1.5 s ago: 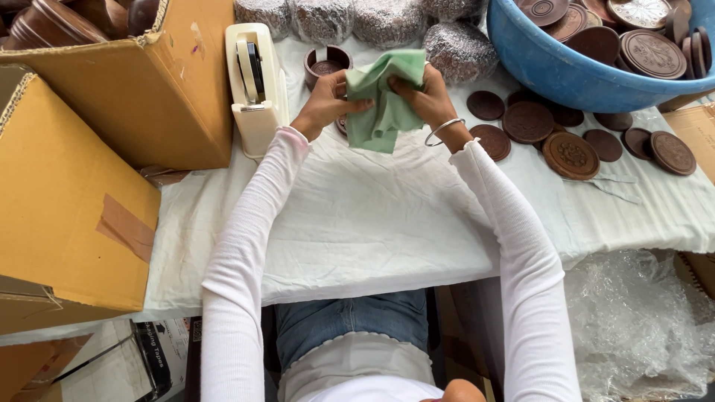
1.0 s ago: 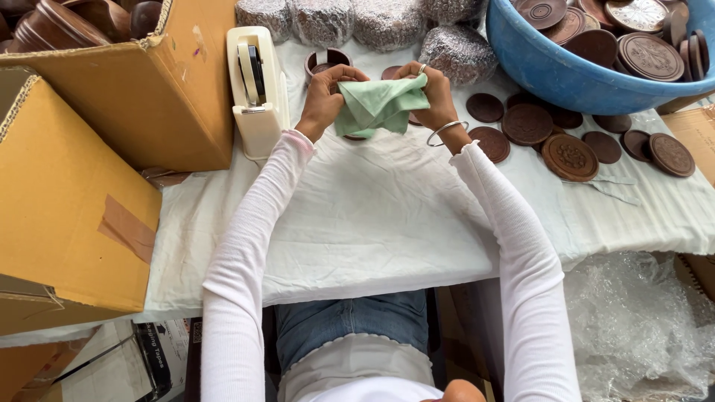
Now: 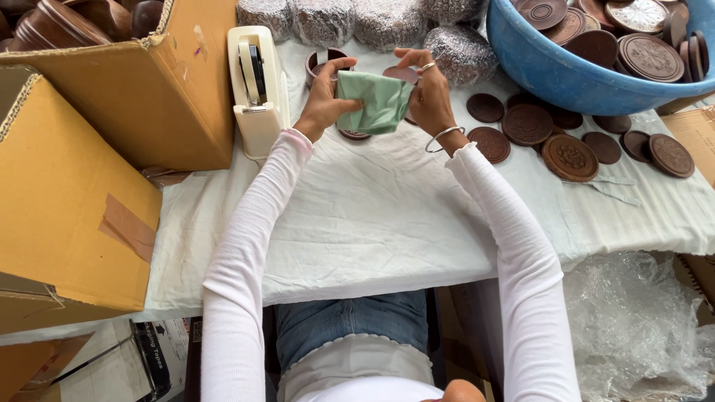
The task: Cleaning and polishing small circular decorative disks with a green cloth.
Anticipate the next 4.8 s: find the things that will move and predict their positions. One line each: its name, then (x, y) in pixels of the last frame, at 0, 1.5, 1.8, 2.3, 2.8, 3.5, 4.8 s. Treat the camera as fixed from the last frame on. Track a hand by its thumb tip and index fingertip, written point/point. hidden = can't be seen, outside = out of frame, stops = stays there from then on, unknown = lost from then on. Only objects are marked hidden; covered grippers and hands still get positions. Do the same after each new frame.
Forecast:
green cloth: (373, 102) (400, 75) (363, 97) (367, 97) (370, 94) (380, 85) (371, 84)
small dark brown wooden disk: (354, 133) (371, 110) (350, 118) (355, 109) (356, 108) (367, 104) (362, 106)
left hand: (363, 106)/(354, 62) (358, 85)/(358, 102) (338, 87)/(353, 95) (369, 109)/(374, 91) (366, 109)/(369, 91) (370, 113)/(371, 93) (366, 113)/(364, 96)
right hand: (413, 85)/(403, 63) (406, 80)/(415, 64) (362, 126)/(361, 104) (375, 109)/(367, 76) (365, 120)/(363, 82) (381, 97)/(378, 68) (377, 100)/(370, 69)

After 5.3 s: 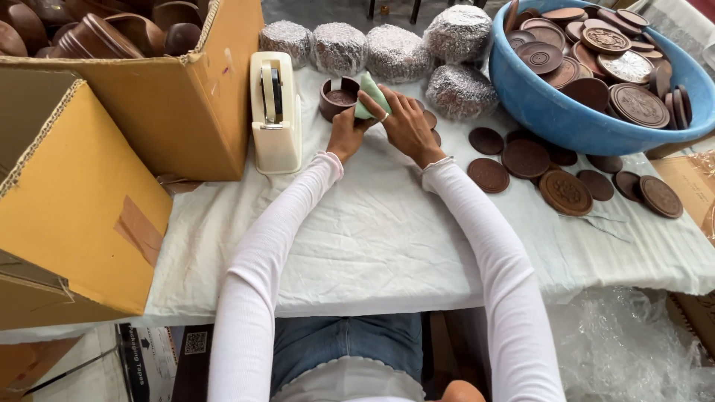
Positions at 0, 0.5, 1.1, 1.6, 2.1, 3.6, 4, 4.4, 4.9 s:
green cloth: (370, 97) (374, 89) (364, 97) (370, 95) (361, 100) (372, 89) (365, 92) (356, 100) (361, 92)
right hand: (384, 113)/(361, 91) (378, 112)/(371, 78) (367, 119)/(358, 95) (372, 117)/(364, 94) (365, 123)/(353, 100) (376, 106)/(371, 82) (373, 116)/(361, 90) (362, 121)/(351, 99) (365, 121)/(355, 94)

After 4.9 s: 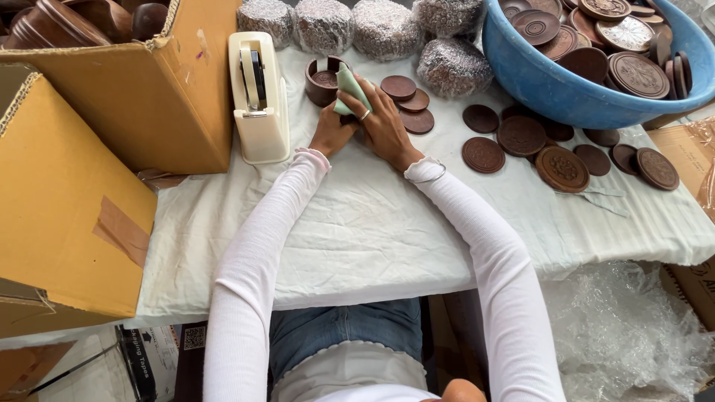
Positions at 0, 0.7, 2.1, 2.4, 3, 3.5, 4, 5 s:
right hand: (354, 118)/(342, 91) (361, 106)/(353, 81) (356, 109)/(345, 87) (359, 103)/(349, 83) (349, 114)/(341, 88) (352, 110)/(341, 87) (352, 110)/(342, 86) (357, 108)/(350, 80)

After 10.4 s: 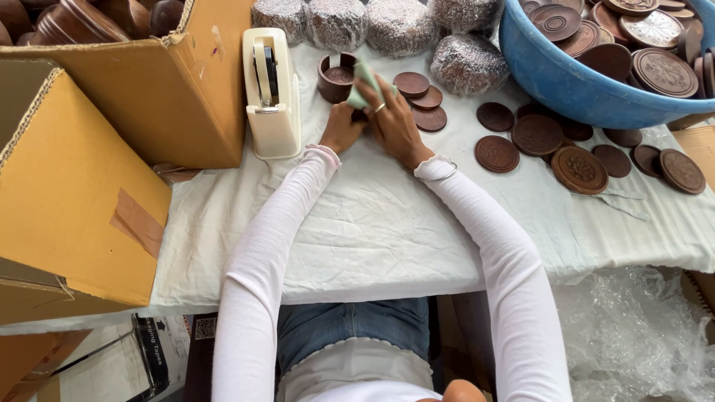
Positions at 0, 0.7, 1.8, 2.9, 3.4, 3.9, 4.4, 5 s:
green cloth: (363, 86) (378, 79) (357, 93) (358, 100) (366, 97) (370, 86) (364, 86) (359, 88)
small dark brown wooden disk: (360, 114) (357, 96) (349, 105) (356, 114) stops
left hand: (367, 115)/(367, 103) (369, 101)/(365, 87) (336, 78)/(359, 80) (370, 130)/(367, 74) (369, 129)/(367, 77) (369, 131)/(365, 83) (368, 130)/(366, 89) (368, 129)/(364, 95)
right hand: (368, 105)/(359, 79) (379, 98)/(379, 65) (367, 110)/(366, 80) (363, 125)/(354, 104) (372, 115)/(366, 91) (374, 105)/(370, 83) (368, 106)/(361, 86) (364, 112)/(358, 93)

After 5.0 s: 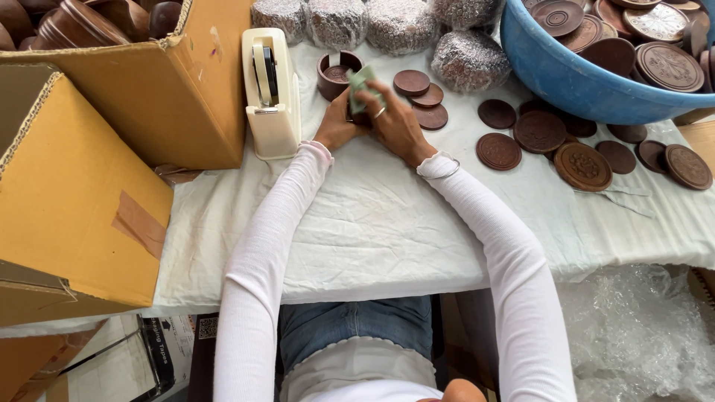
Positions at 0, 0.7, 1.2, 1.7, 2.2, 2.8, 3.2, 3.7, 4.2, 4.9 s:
green cloth: (361, 88) (373, 86) (379, 90) (355, 96) (367, 91) (372, 87) (372, 87) (365, 93) (372, 84) (364, 96)
small dark brown wooden disk: (359, 113) (363, 104) (359, 96) (365, 98) (356, 102) (362, 101) (362, 100) (356, 105) (362, 99) (362, 106)
right hand: (366, 112)/(360, 93) (376, 104)/(378, 78) (378, 104)/(383, 82) (362, 119)/(359, 90) (371, 115)/(363, 87) (377, 105)/(377, 79) (376, 105)/(375, 80) (370, 115)/(364, 91) (377, 103)/(377, 76) (365, 116)/(361, 89)

